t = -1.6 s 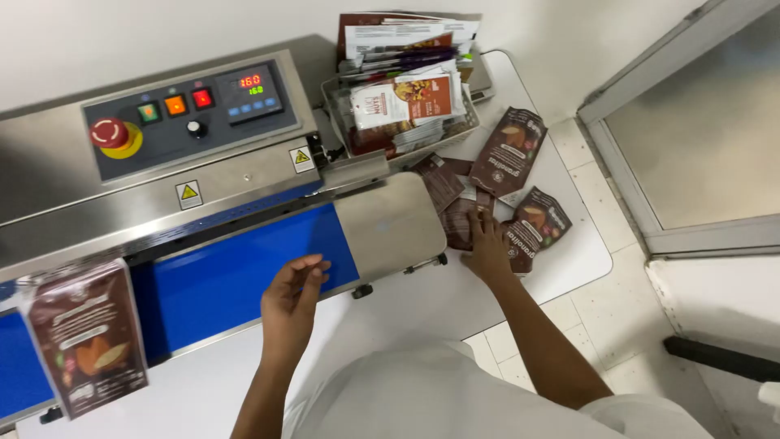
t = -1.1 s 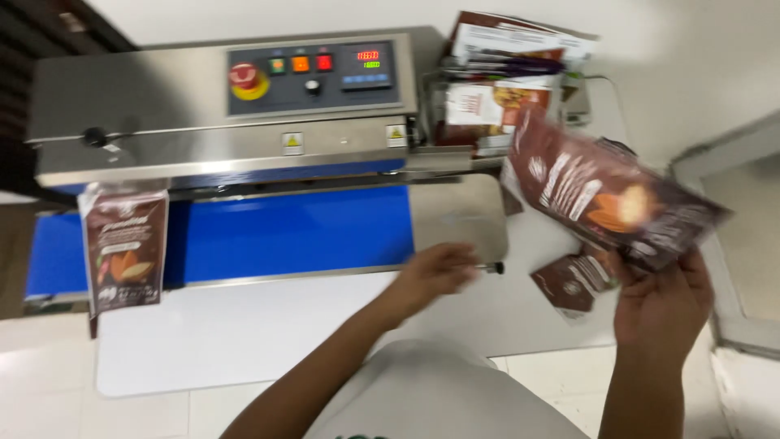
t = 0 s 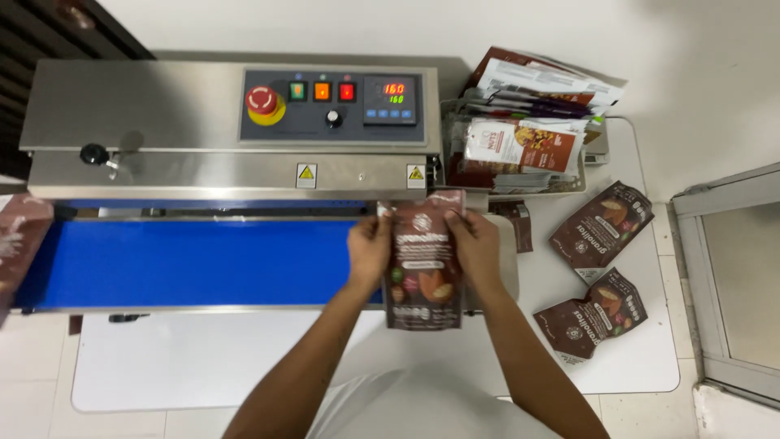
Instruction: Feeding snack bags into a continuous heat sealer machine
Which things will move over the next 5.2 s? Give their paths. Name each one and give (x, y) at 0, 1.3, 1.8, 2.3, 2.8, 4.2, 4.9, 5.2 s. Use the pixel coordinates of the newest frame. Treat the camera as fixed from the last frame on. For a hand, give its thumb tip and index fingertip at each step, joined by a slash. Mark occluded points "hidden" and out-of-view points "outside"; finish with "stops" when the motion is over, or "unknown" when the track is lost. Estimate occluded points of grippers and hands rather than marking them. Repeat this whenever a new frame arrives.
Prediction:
brown granola pouch: (423, 262) (186, 253) (186, 253) (186, 253) (186, 253) hidden hidden hidden
brown granola pouch: (591, 315) (518, 366) (522, 360) (496, 379) (409, 337) (203, 270) stops
brown granola pouch: (517, 226) (517, 226) (517, 226) hidden hidden (527, 224) (528, 295) (521, 312)
left hand: (388, 212)/(393, 219) (400, 307)/(403, 289) (421, 319)/(428, 306) (454, 389)/(462, 313) (418, 279)/(427, 277) (239, 262)/(236, 254) (490, 276)/(481, 262) (479, 251)/(481, 267)
right hand: (445, 213)/(443, 213) (528, 382)/(531, 370) (485, 373)/(483, 341) (547, 324)/(542, 303) (480, 267)/(484, 279) (532, 213)/(554, 213) (590, 282)/(570, 263) (524, 255)/(515, 253)

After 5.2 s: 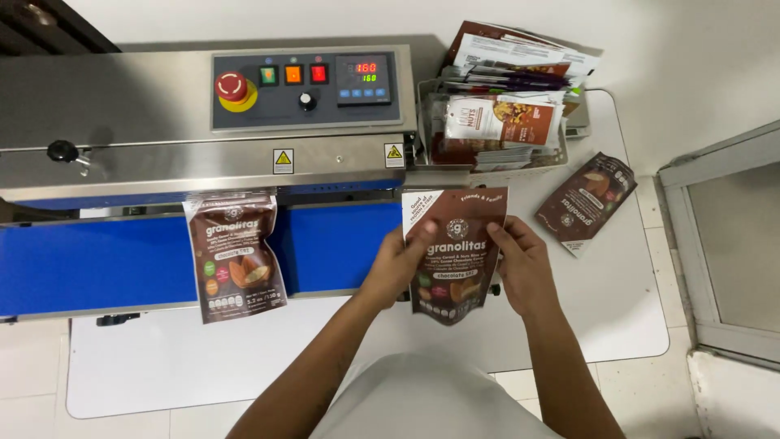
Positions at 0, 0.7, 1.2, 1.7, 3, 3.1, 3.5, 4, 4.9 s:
brown granola pouch: (453, 254) (387, 222) (107, 259) (107, 259) (107, 259) (107, 259) (107, 259) (107, 259) hidden
brown granola pouch: (587, 201) (587, 201) (589, 192) (577, 192) (465, 256) (456, 249) (407, 237) (340, 235) (340, 235)
left hand: (443, 219)/(448, 235) (377, 192)/(381, 203) (219, 231)/(215, 224) (264, 205)/(263, 192) (444, 210)/(455, 219) (427, 203)/(434, 212) (369, 191)/(376, 203) (246, 221)/(241, 209) outside/(344, 412)
right hand: (492, 223)/(485, 222) (416, 190)/(413, 189) (556, 185)/(586, 178) (552, 219)/(592, 208) (495, 215)/(486, 222) (478, 205)/(471, 225) (412, 189)/(415, 191) (402, 204)/(405, 189) outside

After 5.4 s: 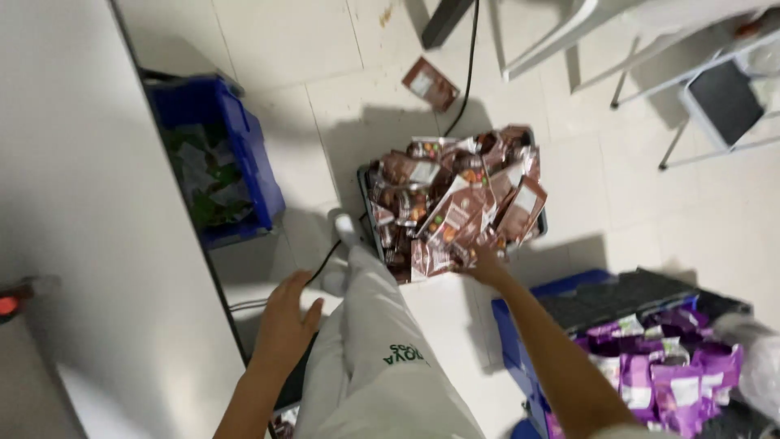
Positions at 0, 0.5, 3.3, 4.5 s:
left hand: (317, 304)/(309, 276) (358, 249)/(356, 239) (285, 252)/(282, 233) outside
right hand: (451, 271)/(462, 249) (447, 224)/(447, 180) unknown

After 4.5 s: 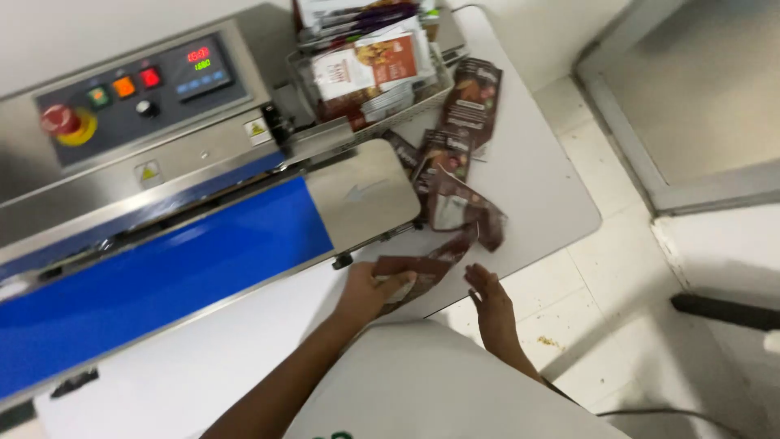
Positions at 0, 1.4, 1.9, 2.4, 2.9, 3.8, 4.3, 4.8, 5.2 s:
brown granola pouch: (417, 273) (229, 227) (27, 249) stops
brown granola pouch: hidden (406, 254) (402, 250) (338, 194) (279, 212) outside stops
brown granola pouch: (469, 210) (469, 210) (469, 210) (469, 210) (469, 210) (460, 230) (360, 236) (363, 235) (356, 226)
left hand: (415, 273)/(413, 263) (207, 218)/(207, 213) (395, 277)/(379, 234) (310, 170)/(323, 175) (256, 199)/(269, 204) (328, 240)/(328, 226) (347, 218)/(368, 230) (292, 204)/(311, 200) (318, 191)/(326, 216)
right hand: (493, 271)/(474, 264) (298, 175)/(305, 177) (434, 241)/(430, 232) (364, 149)/(365, 160) (302, 173)/(303, 174) (460, 239)/(480, 214) (398, 262)/(410, 186) (393, 280)/(389, 246) (382, 173)/(388, 195)

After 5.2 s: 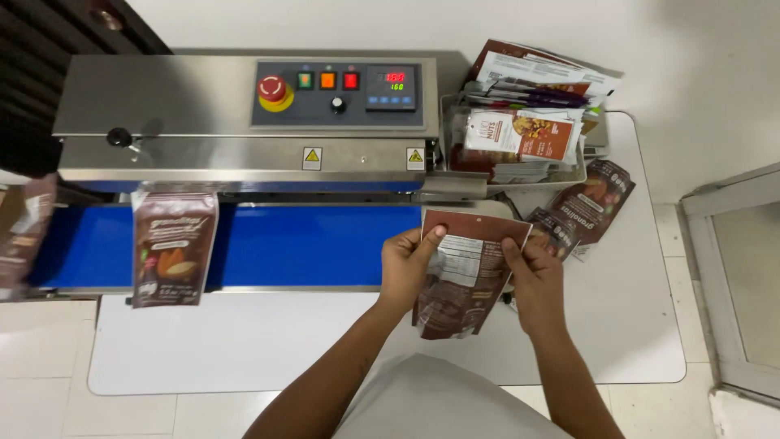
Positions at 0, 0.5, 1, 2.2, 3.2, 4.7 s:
brown granola pouch: (467, 273) (432, 241) (364, 246) stops
brown granola pouch: (551, 235) (551, 235) (551, 235) (521, 345) (567, 316) (156, 200)
brown granola pouch: (507, 208) (507, 208) (507, 208) (507, 208) (507, 208) (532, 227)
left hand: (441, 226)/(437, 251) (400, 198)/(408, 212) (276, 227)/(270, 218) (445, 288)/(457, 285) (513, 268)/(515, 254) (264, 232)/(260, 222)
right hand: (508, 236)/(503, 257) (451, 193)/(449, 208) (510, 202)/(519, 195) (521, 365)/(562, 342) (536, 291)/(535, 277) (523, 221)/(528, 216)

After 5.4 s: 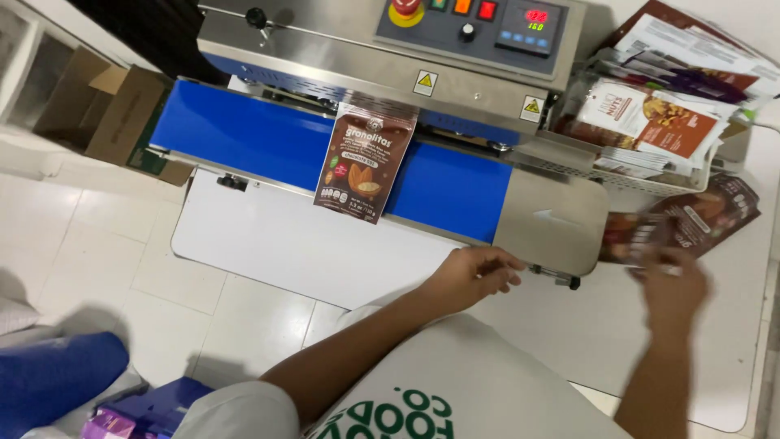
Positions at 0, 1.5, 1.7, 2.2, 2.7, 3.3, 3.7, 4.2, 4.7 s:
brown granola pouch: (636, 239) (537, 168) (510, 159) (464, 157) stops
brown granola pouch: (707, 216) (707, 216) (707, 216) (707, 216) (556, 319) (566, 338) (603, 324) (587, 212) (523, 187)
left hand: (512, 276)/(525, 272) (479, 158)/(480, 165) (449, 144)/(448, 149) (338, 148)/(339, 141) (341, 181)/(343, 173) (383, 195)/(388, 187) (474, 271)/(486, 220) (559, 168)/(555, 194) (491, 156)/(493, 166)
right hand: (644, 255)/(653, 251) (536, 159)/(531, 177) (506, 153)/(503, 168) (619, 254)/(649, 250) (526, 320)/(537, 297) (519, 354)/(519, 322) (587, 334)/(595, 329) (606, 194)/(588, 209) (540, 164)/(537, 176)

